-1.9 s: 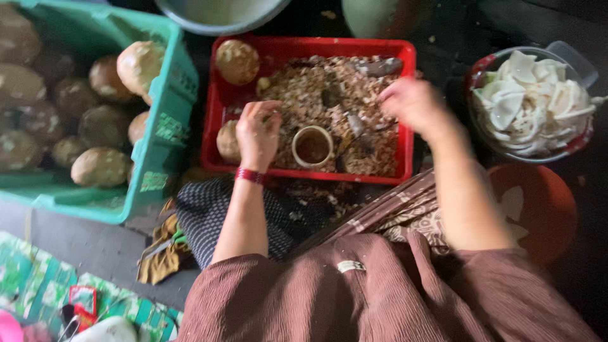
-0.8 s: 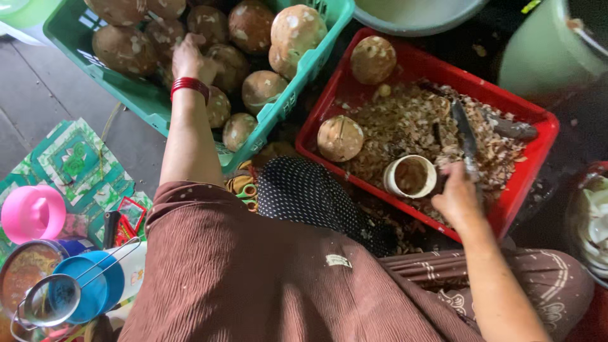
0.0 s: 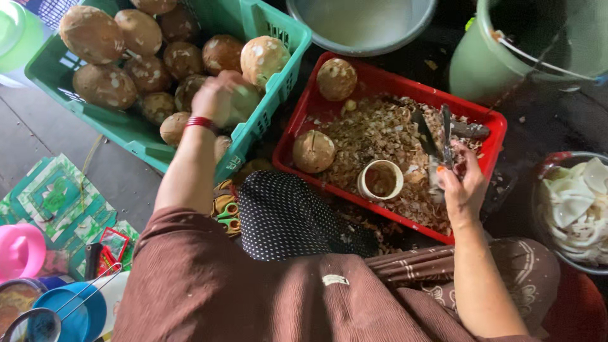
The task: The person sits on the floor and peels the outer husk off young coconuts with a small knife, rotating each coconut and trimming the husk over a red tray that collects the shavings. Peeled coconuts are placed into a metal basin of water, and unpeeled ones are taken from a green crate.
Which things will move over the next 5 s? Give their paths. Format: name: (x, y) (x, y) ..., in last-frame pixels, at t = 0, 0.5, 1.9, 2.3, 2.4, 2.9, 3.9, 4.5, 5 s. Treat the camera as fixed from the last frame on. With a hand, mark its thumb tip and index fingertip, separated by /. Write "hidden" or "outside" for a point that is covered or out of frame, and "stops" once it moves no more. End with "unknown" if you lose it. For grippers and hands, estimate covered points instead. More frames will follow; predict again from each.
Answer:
brown coconut: (241, 99) (306, 99) (396, 175) (400, 173) (405, 175) (404, 171) (398, 170) (392, 174) (411, 176)
metal peeling knife: (447, 143) (432, 142) (434, 150) (434, 153) (449, 151) (450, 143) (451, 148) (428, 154) (448, 147)
left hand: (241, 107)/(236, 73) (276, 123)/(271, 66) (380, 201)/(368, 139) (390, 196)/(362, 142) (393, 198)/(377, 136) (394, 194)/(374, 142) (391, 193)/(374, 148) (389, 184)/(380, 146) (378, 199)/(385, 138)
right hand: (442, 168)/(449, 146) (427, 145)/(411, 141) (410, 155)/(399, 146) (413, 156)/(399, 149) (416, 154)/(400, 145) (417, 150)/(407, 141) (398, 161)/(394, 158) (391, 166)/(393, 152) (413, 154)/(401, 147)

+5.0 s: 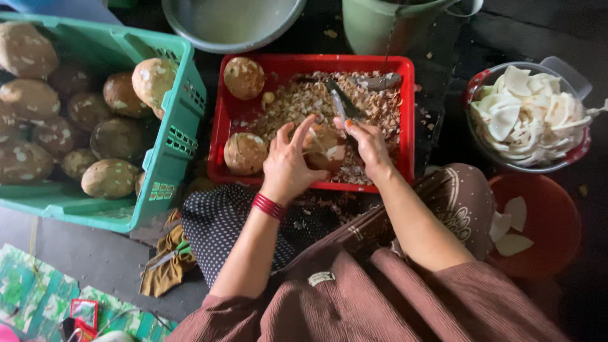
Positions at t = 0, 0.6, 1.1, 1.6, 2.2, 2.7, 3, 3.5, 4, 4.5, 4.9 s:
metal peeling knife: (340, 108) (336, 112) (342, 109) (339, 109) (338, 109) (325, 116) (303, 139) (329, 116) (345, 103) (338, 110) (331, 110)
left hand: (327, 178)/(311, 119) (335, 173)/(312, 125) (340, 170)/(315, 122) (341, 171)/(315, 123) (343, 170)/(314, 123) (341, 161)/(313, 122) (336, 152)/(313, 118) (338, 170)/(318, 127) (219, 280)/(210, 183) (338, 170)/(299, 113) (338, 167)/(318, 126)
right hand: (347, 124)/(336, 121) (347, 127)/(337, 124) (352, 124)/(339, 120) (348, 126)/(337, 121) (346, 126)/(338, 122) (332, 128)/(333, 133) (323, 143)/(324, 136) (334, 132)/(333, 136) (352, 118)/(343, 115) (345, 127)/(336, 123) (335, 129)/(326, 130)

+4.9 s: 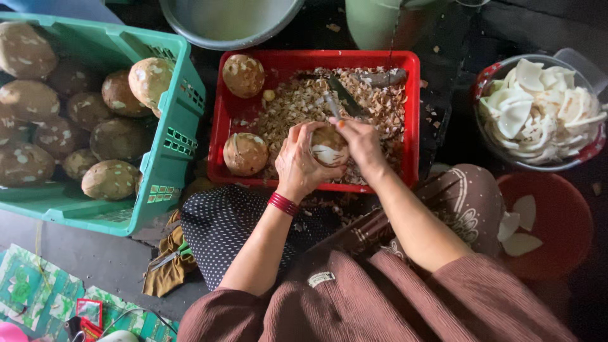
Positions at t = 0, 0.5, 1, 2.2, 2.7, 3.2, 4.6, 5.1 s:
left hand: (341, 168)/(319, 126) (341, 170)/(318, 118) (343, 169)/(311, 125) (342, 160)/(314, 122) (340, 164)/(311, 122) (339, 169)/(315, 126) (334, 156)/(317, 119) (336, 164)/(311, 118)
right hand: (338, 129)/(329, 129) (342, 120)/(334, 121) (346, 127)/(335, 120) (326, 140)/(328, 133) (340, 127)/(331, 119) (334, 132)/(324, 137) (330, 123)/(324, 112) (347, 116)/(334, 118)

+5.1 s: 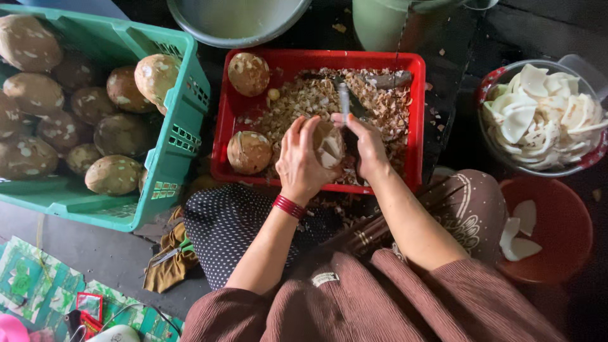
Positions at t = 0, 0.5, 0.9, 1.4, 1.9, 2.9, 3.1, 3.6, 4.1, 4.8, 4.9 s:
metal peeling knife: (345, 105) (348, 108) (334, 104) (335, 107) (316, 117) (323, 117) (334, 103) (330, 101) (344, 102) (339, 103) (344, 106)
left hand: (338, 164)/(315, 117) (340, 163)/(313, 119) (341, 164)/(319, 122) (340, 163)/(319, 124) (340, 152)/(319, 119) (333, 150)/(309, 120) (338, 157)/(308, 124) (338, 156)/(306, 124) (342, 168)/(323, 121) (341, 164)/(324, 126) (342, 164)/(324, 127)
right hand: (351, 116)/(337, 117) (354, 119)/(340, 115) (342, 118)/(331, 115) (337, 126)/(329, 129) (330, 129)/(333, 124) (330, 133)/(333, 132) (333, 121)/(326, 122) (332, 116)/(331, 117) (349, 120)/(341, 115) (342, 124)/(336, 121) (350, 119)/(343, 127)

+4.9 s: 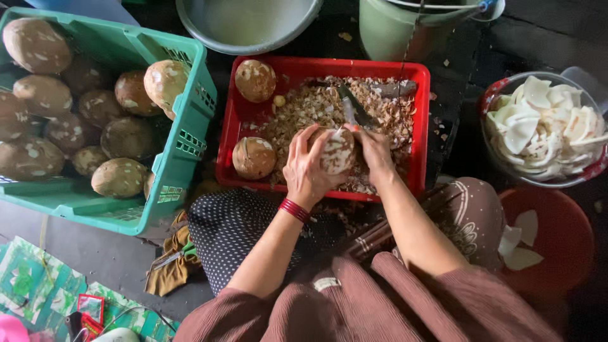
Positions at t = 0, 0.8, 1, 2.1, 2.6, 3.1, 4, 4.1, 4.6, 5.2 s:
metal peeling knife: (349, 113) (350, 110) (309, 154) (328, 117) (343, 107) (335, 110) (314, 126) (342, 111) (354, 112) (347, 112)
left hand: (346, 171)/(328, 134) (348, 171)/(326, 126) (344, 157)/(325, 121) (345, 159)/(325, 126) (348, 165)/(331, 129) (346, 167)/(333, 131) (341, 155)/(326, 125) (341, 159)/(324, 126) (346, 171)/(315, 127) (343, 168)/(317, 125)
right hand: (354, 125)/(347, 133) (354, 127)/(343, 125) (324, 154)/(327, 141) (341, 124)/(347, 112) (339, 124)/(329, 123) (347, 127)/(344, 126) (333, 144)/(333, 130) (344, 131)/(340, 125) (355, 125)/(346, 122) (346, 131)/(342, 135)

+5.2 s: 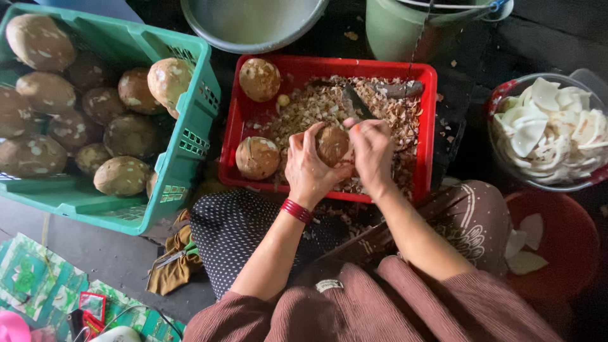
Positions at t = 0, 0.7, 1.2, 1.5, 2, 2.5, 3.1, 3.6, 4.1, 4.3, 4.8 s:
brown coconut: (333, 146) (336, 149) (343, 152) (335, 150) (335, 145) (332, 147) (348, 154) (342, 151) (340, 148) (336, 147) (348, 154)
metal peeling knife: (351, 112) (340, 112) (350, 113) (347, 112) (314, 145) (345, 118) (349, 113) (351, 114) (357, 108) (351, 113) (350, 116)
left hand: (347, 169)/(321, 125) (347, 170)/(327, 128) (349, 171)/(334, 126) (341, 172)/(332, 125) (348, 159)/(335, 120) (348, 168)/(333, 124) (348, 178)/(343, 129) (351, 174)/(338, 124) (355, 172)/(333, 124) (348, 169)/(334, 125) (345, 175)/(344, 129)
right hand: (351, 132)/(346, 136) (340, 129)/(333, 130) (356, 125)/(346, 126) (349, 128)/(345, 134) (333, 151)/(333, 137) (341, 134)/(339, 129) (357, 124)/(352, 124) (353, 123)/(344, 129) (355, 128)/(346, 127) (349, 127)/(344, 119) (355, 123)/(345, 121)

